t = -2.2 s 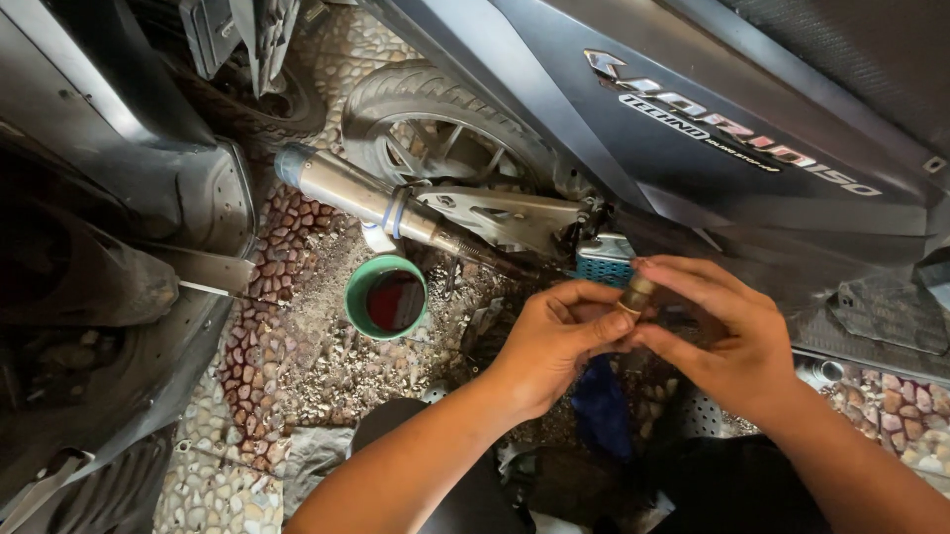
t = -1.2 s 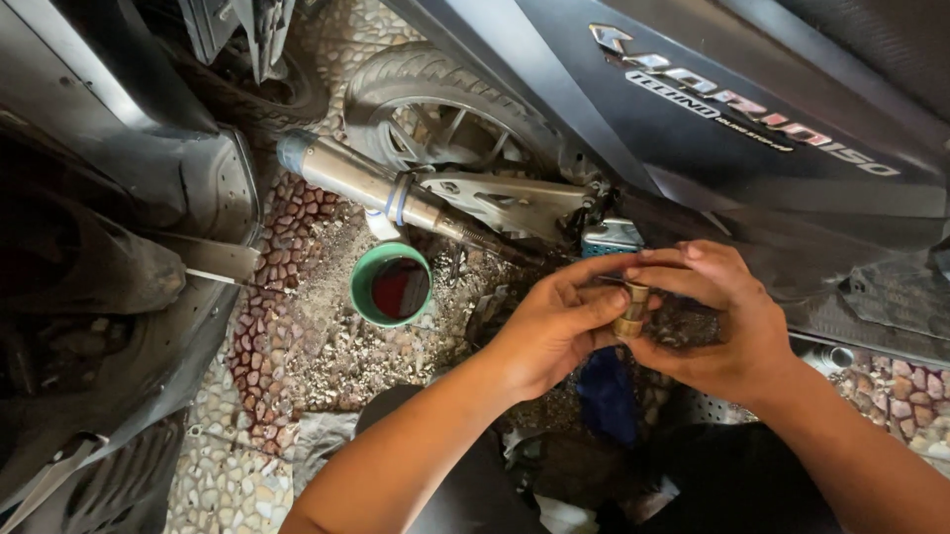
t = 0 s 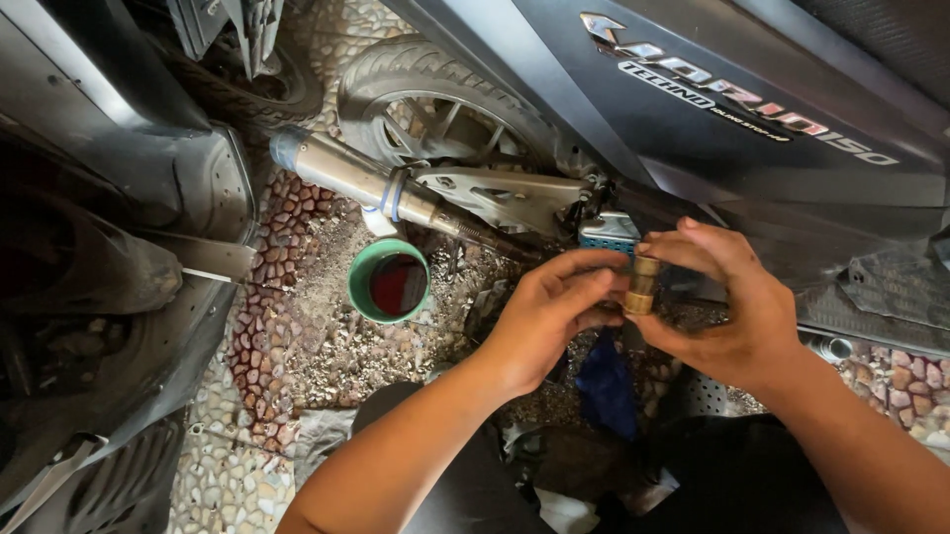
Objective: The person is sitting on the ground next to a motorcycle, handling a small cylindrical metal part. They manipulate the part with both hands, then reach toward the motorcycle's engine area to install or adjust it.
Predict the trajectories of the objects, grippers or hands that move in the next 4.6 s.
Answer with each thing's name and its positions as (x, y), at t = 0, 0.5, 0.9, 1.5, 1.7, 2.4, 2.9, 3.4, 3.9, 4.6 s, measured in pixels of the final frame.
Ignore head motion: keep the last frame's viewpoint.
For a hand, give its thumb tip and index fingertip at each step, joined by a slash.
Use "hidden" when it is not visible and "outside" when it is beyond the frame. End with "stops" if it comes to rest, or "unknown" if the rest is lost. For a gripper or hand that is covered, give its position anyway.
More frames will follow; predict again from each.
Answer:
orange-tan cylindrical roller weight: (637, 303) (632, 327) (627, 323) (618, 316) (618, 319) (619, 304) (619, 294) (636, 305) (624, 298) (625, 302)
dark grey cylindrical roller weight: (643, 285) (633, 309) (631, 310) (628, 312) (627, 313) (650, 286) (655, 289) (660, 293) (665, 297) (652, 298)
beige roller weight with brass core: (647, 267) (631, 290) (638, 298) (641, 303) (641, 307) (624, 291) (607, 270) (616, 277) (606, 269) (608, 278)
left hand: (601, 276)/(627, 262) (611, 303)/(633, 279) (625, 320)/(632, 285) (639, 337)/(623, 288) (635, 332)/(625, 293) (621, 315)/(621, 274) (598, 283)/(603, 260) (609, 298)/(612, 266) (596, 285)/(605, 259) (603, 298)/(604, 263)
right hand: (635, 307)/(686, 219) (630, 326)/(634, 271) (627, 329)/(643, 286) (628, 329)/(653, 295) (627, 330)/(655, 301) (652, 307)/(662, 281) (630, 322)/(647, 278) (624, 318)/(641, 303) (659, 316)/(692, 285) (653, 319)/(690, 283)

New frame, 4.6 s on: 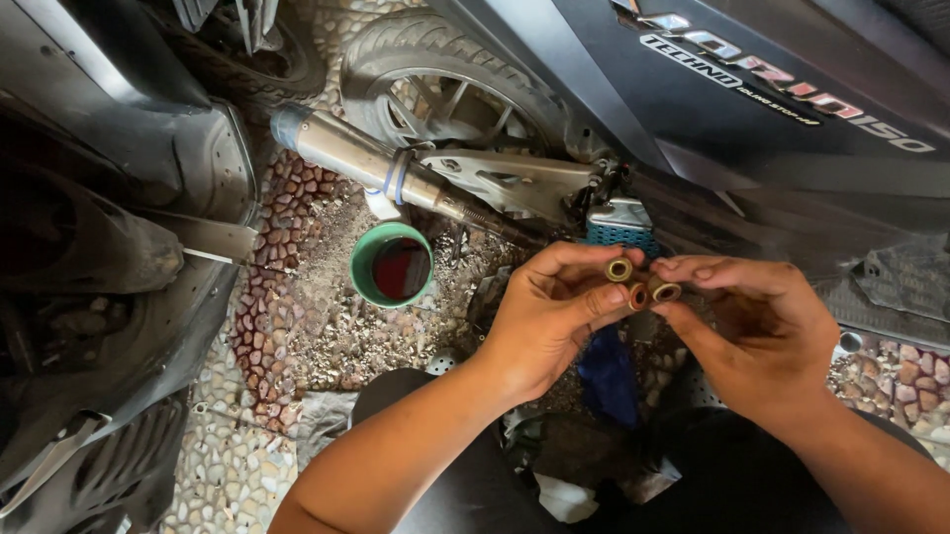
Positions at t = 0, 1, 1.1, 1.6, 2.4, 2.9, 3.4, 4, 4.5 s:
dark grey cylindrical roller weight: (665, 292) (665, 272) (669, 270) (657, 280) (658, 282) (642, 292) (641, 294) (643, 302) (668, 280)
right hand: (665, 313)/(707, 277) (684, 285)/(678, 266) (697, 270)/(682, 258) (674, 296)/(671, 274) (676, 298)/(676, 272) (648, 319)/(664, 286) (648, 317)/(659, 289) (643, 323)/(659, 289) (664, 309)/(685, 263)

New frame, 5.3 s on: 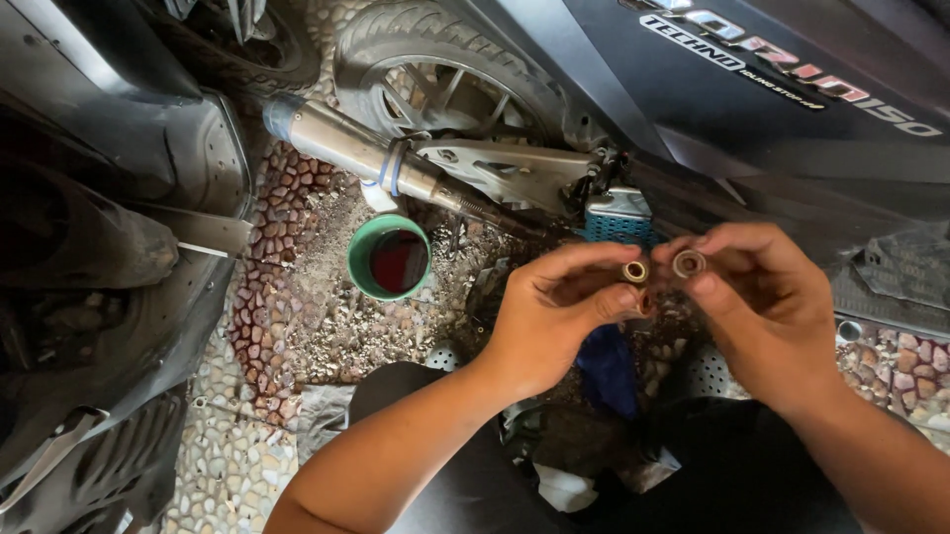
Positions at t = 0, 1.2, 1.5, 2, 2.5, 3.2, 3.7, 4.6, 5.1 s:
orange-tan cylindrical roller weight: (643, 303) (629, 279) (623, 282) (618, 276) (633, 277) (632, 281) (629, 282) (626, 285) (627, 273)
dark grey cylindrical roller weight: (689, 264) hidden hidden (670, 273) (673, 268) (660, 277) (653, 283) (648, 284) (643, 273)
beige roller weight with brass core: (635, 271) (682, 276) (684, 268) hidden hidden (740, 294) (732, 307) (735, 305) (721, 253)
left hand: (624, 295)/(632, 254) (614, 280)/(631, 254) (603, 263)/(632, 262) (595, 254)/(607, 267) (617, 280)/(634, 258) (631, 298)/(645, 259) (635, 307)/(628, 253) (633, 307)/(626, 265) (616, 282)/(619, 254)
right hand: (699, 280)/(699, 245) (710, 270)/(680, 253) (713, 263)/(674, 243) (693, 274)/(670, 252) (692, 274)/(678, 250) (681, 290)/(688, 265) (670, 303)/(681, 271) (663, 301)/(687, 260) (730, 271)/(730, 241)

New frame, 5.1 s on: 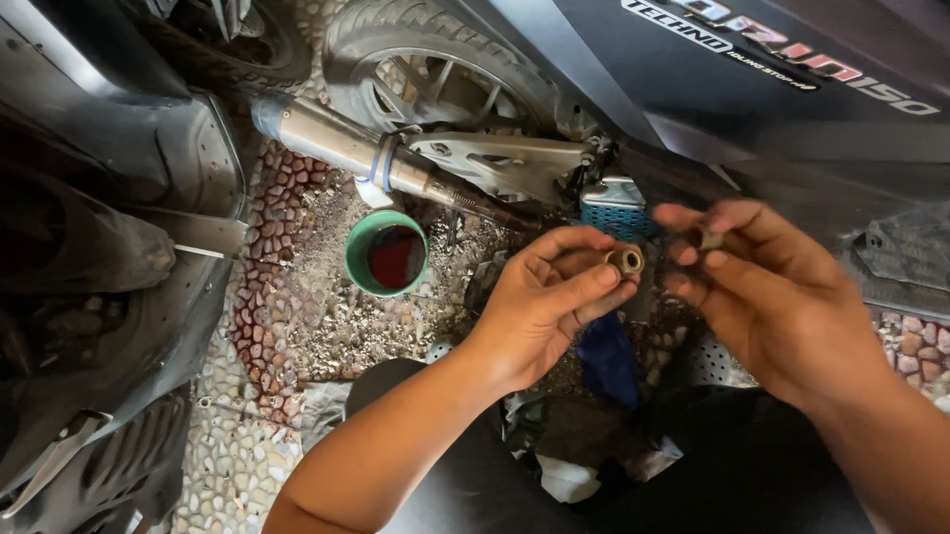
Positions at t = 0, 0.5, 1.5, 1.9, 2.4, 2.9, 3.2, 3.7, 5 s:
orange-tan cylindrical roller weight: (615, 263) (617, 265) (620, 269) (619, 275) (618, 271) (615, 272) (612, 273) (615, 274) (639, 327)
dark grey cylindrical roller weight: (631, 261) (634, 262) (637, 268) (634, 273) (634, 272) (631, 271) (630, 271) (632, 270) (644, 309)
beige roller weight with brass core: (710, 239) (683, 250) (680, 251) (659, 268) (659, 272) (654, 265) (653, 270) (654, 264) (646, 289)
left hand: (603, 272)/(606, 243) (604, 271)/(611, 245) (612, 278)/(610, 250) (615, 283)/(618, 254) (613, 281)/(618, 252) (614, 283)/(616, 255) (615, 288)/(612, 254) (617, 293)/(608, 258) (620, 294)/(670, 296)
right hand: (720, 256)/(718, 226) (703, 253)/(666, 214) (700, 254)/(675, 231) (673, 283)/(674, 245) (661, 300)/(672, 259) (662, 288)/(676, 249) (669, 291)/(674, 246) (666, 282)/(672, 258) (632, 335)/(651, 266)

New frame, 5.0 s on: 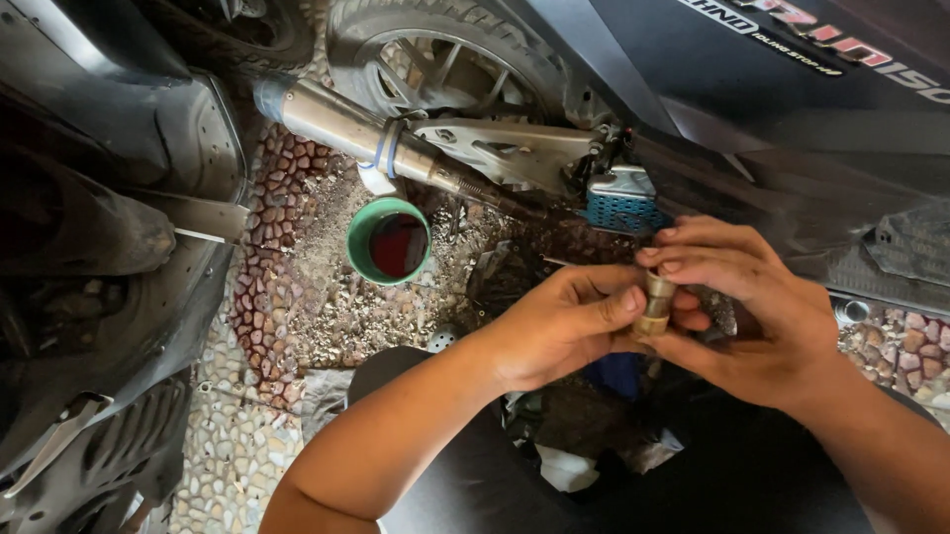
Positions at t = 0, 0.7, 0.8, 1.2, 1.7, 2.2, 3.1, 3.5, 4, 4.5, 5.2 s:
orange-tan cylindrical roller weight: (652, 325) (649, 325) (651, 324) (656, 303) (665, 313) (645, 336) (646, 315) (641, 310) (636, 304) (630, 297) (637, 307)
dark grey cylindrical roller weight: (658, 306) (656, 305) (657, 305) (661, 288) (671, 291) (649, 315) hidden hidden hidden (636, 285) (644, 290)
beige roller weight with brass core: (661, 285) (659, 285) (659, 284) (669, 270) (677, 268) (653, 294) (655, 290) (661, 301) (665, 315) (645, 269) (632, 270)
left hand: (633, 290)/(684, 293) (630, 294)/(673, 292) (633, 295)/(677, 296) (650, 303)/(682, 281) (579, 278)/(594, 318) (628, 288)/(673, 299) (643, 302)/(673, 287) (646, 315)/(675, 292) (647, 335)/(674, 300) (660, 311)/(647, 246) (640, 290)/(641, 261)
right hand: (644, 332)/(668, 262) (643, 335)/(661, 266) (644, 332)/(661, 266) (649, 307)/(676, 256) (654, 334)/(678, 254) (646, 348)/(662, 272) (642, 317)/(665, 279) (639, 328)/(663, 280) (646, 329)/(666, 303) (639, 311)/(654, 251) (622, 313)/(639, 257)

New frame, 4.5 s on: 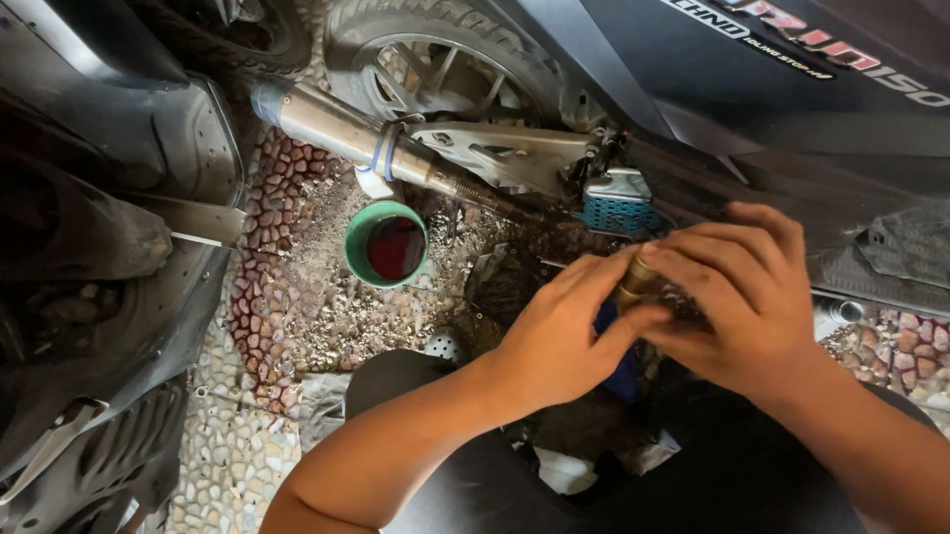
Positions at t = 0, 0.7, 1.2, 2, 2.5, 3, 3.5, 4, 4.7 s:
orange-tan cylindrical roller weight: (628, 298) (635, 307) (640, 314) (662, 276) (665, 243) (667, 231) (653, 259) (655, 270) (740, 291)
dark grey cylindrical roller weight: (634, 286) (642, 291) (648, 295) (674, 255) (667, 223) (645, 234) hidden hidden (706, 287)
beige roller weight with brass core: (643, 270) (629, 271) (655, 274) (685, 234) (669, 208) hidden hidden hidden (677, 283)
left hand: (658, 312)/(644, 247) (637, 291)/(639, 262) (624, 273)/(667, 279) (583, 230)/(625, 220) (582, 234)/(615, 216) (631, 277)/(630, 220) (645, 272)/(644, 229) (644, 282)/(648, 238) (650, 328)/(644, 231)
right hand: (637, 312)/(651, 252) (620, 314)/(636, 258) (636, 314)/(663, 252) (659, 279)/(690, 215) (655, 260)/(672, 204) (681, 228)/(646, 241) (675, 255)/(599, 261) (678, 266)/(604, 273) (766, 294)/(652, 288)

